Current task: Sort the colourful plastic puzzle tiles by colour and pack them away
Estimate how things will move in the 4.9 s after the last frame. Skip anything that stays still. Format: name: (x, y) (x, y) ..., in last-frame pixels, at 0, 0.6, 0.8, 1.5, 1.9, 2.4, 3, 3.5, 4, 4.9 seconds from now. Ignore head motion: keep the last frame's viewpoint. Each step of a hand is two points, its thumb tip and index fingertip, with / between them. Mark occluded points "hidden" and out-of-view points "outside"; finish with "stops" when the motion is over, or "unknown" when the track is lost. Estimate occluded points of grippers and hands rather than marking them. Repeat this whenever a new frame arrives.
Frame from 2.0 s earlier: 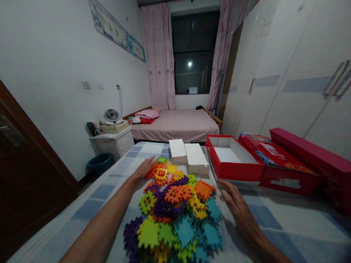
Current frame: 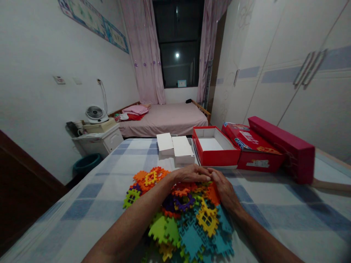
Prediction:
pile of colourful puzzle tiles: (181, 216) (185, 215) (185, 214) (186, 214) (189, 214) (180, 217) (185, 220) (187, 221) (183, 203) (185, 205)
solid orange puzzle tile: (213, 194) (214, 191) (213, 191) (215, 193) (216, 194) (211, 197) (210, 198) (216, 195) (229, 200) (229, 200)
left hand: (213, 181)/(216, 182) (149, 185)/(148, 177) (167, 178)/(167, 172) (167, 166)/(168, 165) (181, 166)/(182, 160) (112, 188)/(110, 177) outside/(158, 207) (203, 212)/(201, 185) outside/(215, 245) (177, 166)/(170, 174)
right hand: (214, 172)/(205, 170) (218, 193)/(214, 180) (217, 192)/(214, 179) (218, 192)/(214, 179) (218, 191)/(215, 179) (215, 190)/(213, 180) (213, 197)/(209, 183) (217, 193)/(212, 181) outside/(203, 211) (189, 245)/(186, 201)

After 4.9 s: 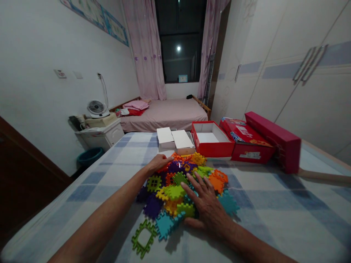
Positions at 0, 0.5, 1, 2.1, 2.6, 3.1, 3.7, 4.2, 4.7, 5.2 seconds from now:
pile of colourful puzzle tiles: (181, 190) (185, 190) (187, 186) (186, 194) (188, 195) (189, 202) (190, 197) (192, 196) (189, 194) (187, 195)
solid orange puzzle tile: (217, 181) (217, 181) hidden hidden hidden hidden (227, 184) (234, 187) stops
orange window puzzle tile: hidden hidden hidden hidden hidden hidden (183, 209) (181, 214) (183, 220) (186, 221)
left hand: (175, 157)/(168, 164) (192, 164)/(190, 161) (191, 218)/(197, 192) (179, 150)/(180, 154) (188, 150)/(189, 154) (188, 175)/(194, 168) (178, 235)/(187, 198) outside/(173, 212) outside/(181, 219) (163, 182)/(165, 163)
right hand: (184, 221)/(181, 185) (185, 207)/(197, 171) (213, 199)/(220, 171) (205, 160)/(207, 157) (194, 155)/(195, 154) (200, 177)/(197, 161) (205, 220)/(199, 187) (232, 198)/(232, 174) (249, 191)/(250, 178) (243, 194)/(241, 182)

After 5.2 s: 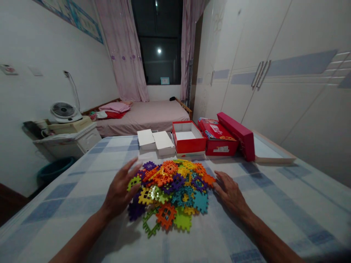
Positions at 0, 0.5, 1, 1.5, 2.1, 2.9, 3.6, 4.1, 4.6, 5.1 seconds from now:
solid orange puzzle tile: (208, 179) (210, 176) (200, 168) (214, 164) (244, 167) stops
bunch of orange puzzle tiles: hidden hidden hidden hidden (167, 172) (167, 172) (161, 178) (184, 163) (233, 161) (235, 168)
left hand: (141, 183)/(142, 164) (121, 163)/(125, 162) (124, 163)/(129, 164) (125, 162)/(129, 164) (126, 163)/(130, 164) (129, 162)/(132, 163) stops
right hand: (215, 183)/(214, 173) (210, 179)/(208, 171) (198, 172)/(197, 163) (212, 165)/(209, 159) (223, 159)/(224, 154) (179, 166)/(175, 161) (163, 182)/(163, 182) (185, 164)/(184, 168) (235, 158)/(236, 157) (177, 159)/(175, 154)

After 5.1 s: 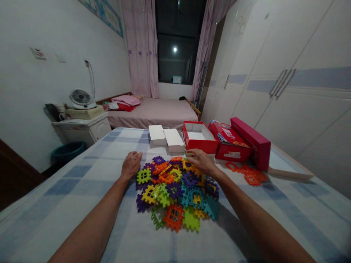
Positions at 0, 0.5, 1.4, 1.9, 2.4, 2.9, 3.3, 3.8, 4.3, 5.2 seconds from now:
small bunch of orange puzzle tiles: (161, 169) (161, 169) (160, 162) (165, 153) (241, 161) (237, 169) stops
left hand: (140, 155)/(142, 155) (141, 154)/(143, 156) (141, 156)/(143, 156) (140, 160)/(144, 157) (141, 156)/(143, 156) (155, 160)/(157, 159) (156, 163)/(157, 160) (154, 159)/(155, 158) (154, 160)/(155, 159) (162, 171)/(160, 170)
right hand: (188, 158)/(186, 152) (178, 152)/(175, 151) (162, 159)/(159, 152) (166, 154)/(162, 147) (241, 157)/(245, 151) (183, 164)/(181, 162) (175, 166)/(176, 165) (174, 156)/(173, 157) (175, 169)/(169, 163) (176, 152)/(176, 155)

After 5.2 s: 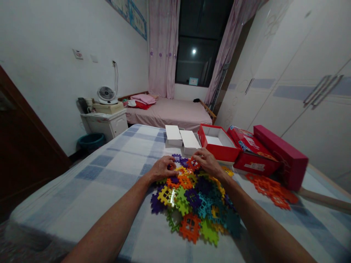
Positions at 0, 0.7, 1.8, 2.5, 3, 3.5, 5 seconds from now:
handful of orange puzzle tiles: (188, 178) (188, 178) (187, 166) (187, 175) (182, 173) (186, 161) (258, 177)
yellow window puzzle tile: (180, 171) (178, 161) (166, 155) hidden hidden (163, 155) hidden
left hand: (178, 172)/(176, 170) (171, 161)/(172, 164) (170, 163)/(170, 158) (168, 154)/(169, 153) (174, 159)/(175, 159) (178, 162)/(180, 159) (175, 160)/(175, 158)
right hand: (194, 155)/(194, 158) (189, 164)/(191, 164) (189, 165)/(192, 165) (189, 171)/(192, 175) (188, 169)/(191, 171) (188, 156)/(188, 158) (259, 170)/(260, 168)

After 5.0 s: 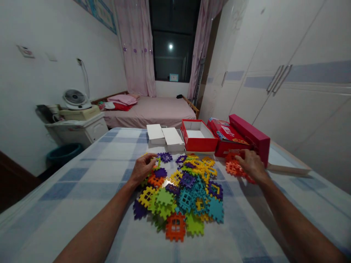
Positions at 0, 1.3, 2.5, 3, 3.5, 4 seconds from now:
orange puzzle tile: (156, 180) (150, 169) hidden hidden hidden hidden
orange window puzzle tile: (175, 226) (175, 226) (175, 226) (174, 212) (174, 179) (233, 158)
left hand: (157, 159)/(158, 157) (137, 156)/(139, 150) (152, 157)/(153, 155) (152, 158)/(154, 155) stops
right hand: (234, 155)/(235, 152) (150, 168)/(154, 167) (216, 170)/(213, 164) (180, 209)/(174, 209) (178, 176)/(174, 172) (233, 156)/(232, 157)

